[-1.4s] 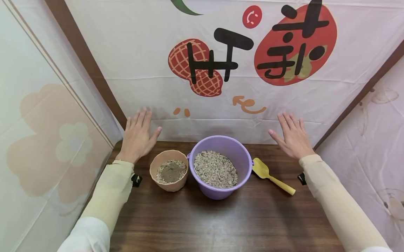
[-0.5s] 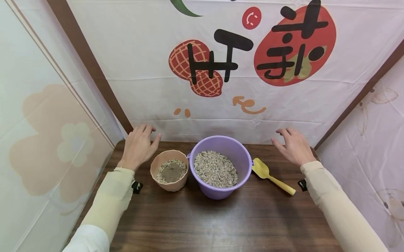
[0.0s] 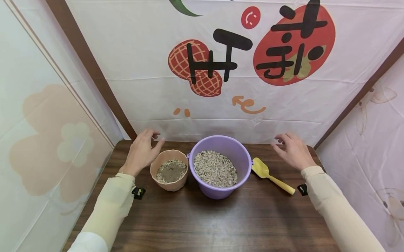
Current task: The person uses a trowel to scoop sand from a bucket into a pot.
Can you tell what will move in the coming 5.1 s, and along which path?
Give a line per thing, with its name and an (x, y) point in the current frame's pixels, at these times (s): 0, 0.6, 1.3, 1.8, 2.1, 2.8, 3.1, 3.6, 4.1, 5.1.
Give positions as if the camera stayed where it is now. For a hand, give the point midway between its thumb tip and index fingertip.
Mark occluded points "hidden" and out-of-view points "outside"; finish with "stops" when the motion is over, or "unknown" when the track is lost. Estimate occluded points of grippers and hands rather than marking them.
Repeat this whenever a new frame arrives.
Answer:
left hand: (154, 137) (164, 145) (175, 153) (180, 158) (182, 163) (184, 167) (184, 167) (185, 168) (188, 168) (190, 167)
right hand: (265, 142) (263, 148) (262, 153) (263, 159) (264, 161) (266, 169) (267, 172) (268, 175) (269, 176) (278, 183)

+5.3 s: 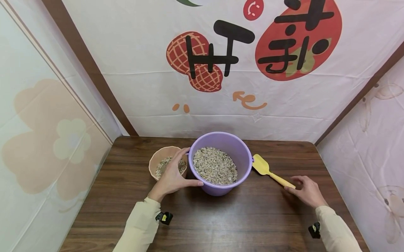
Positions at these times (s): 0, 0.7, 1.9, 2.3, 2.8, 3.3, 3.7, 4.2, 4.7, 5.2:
yellow plastic trowel: (271, 174) (271, 174) (272, 171) (272, 172) (271, 172) (271, 172) (271, 172) (273, 169) (277, 159) (282, 147)
right hand: (279, 183) (279, 187) (279, 177) (279, 176) (275, 176) (271, 176) (272, 174) (276, 172) (281, 163) (287, 152)

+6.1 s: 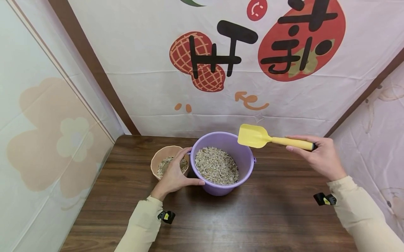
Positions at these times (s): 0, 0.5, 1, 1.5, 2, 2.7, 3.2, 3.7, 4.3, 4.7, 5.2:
yellow plastic trowel: (274, 139) (259, 143) (244, 151) (235, 156) (230, 158) (227, 158) (225, 158) (227, 155) (235, 153) (240, 153) (243, 153)
right hand: (279, 143) (262, 146) (246, 151) (236, 156) (232, 158) (229, 158) (228, 158) (231, 155) (239, 153) (245, 153) (248, 154)

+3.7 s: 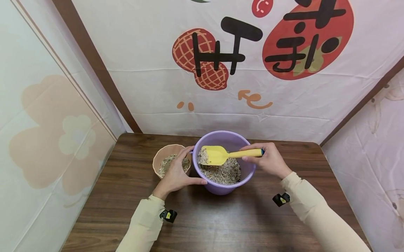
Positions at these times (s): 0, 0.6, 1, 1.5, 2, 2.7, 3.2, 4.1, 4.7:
yellow plastic trowel: (229, 155) (238, 152) (243, 152) (246, 152) (247, 153) (247, 154) (247, 154) (246, 153) (227, 146)
right hand: (234, 154) (242, 153) (248, 153) (252, 154) (252, 154) (252, 155) (253, 155) (251, 154) (232, 145)

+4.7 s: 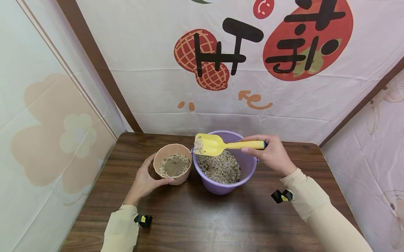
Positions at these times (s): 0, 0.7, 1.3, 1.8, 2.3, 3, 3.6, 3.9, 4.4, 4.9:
yellow plastic trowel: (228, 146) (208, 143) (201, 143) (195, 145) (194, 146) (194, 147) (206, 143) (218, 141) (240, 148) (250, 157)
right hand: (233, 145) (211, 140) (202, 140) (195, 140) (193, 142) (193, 143) (208, 141) (222, 140) (245, 149) (254, 157)

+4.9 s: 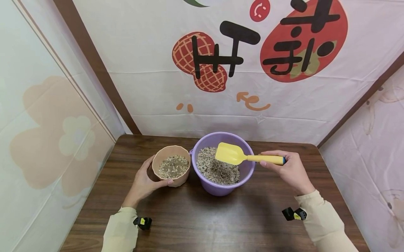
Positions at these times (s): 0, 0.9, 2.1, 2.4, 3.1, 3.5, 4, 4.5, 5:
yellow plastic trowel: (248, 157) (248, 160) (248, 161) (249, 162) (243, 162) (239, 163) (235, 162) (231, 158) (227, 156)
left hand: (156, 168) (156, 162) (191, 161) (192, 161) unknown
right hand: (253, 158) (253, 161) (253, 162) (254, 162) (246, 162) (240, 162) (235, 160) (232, 156) (230, 155)

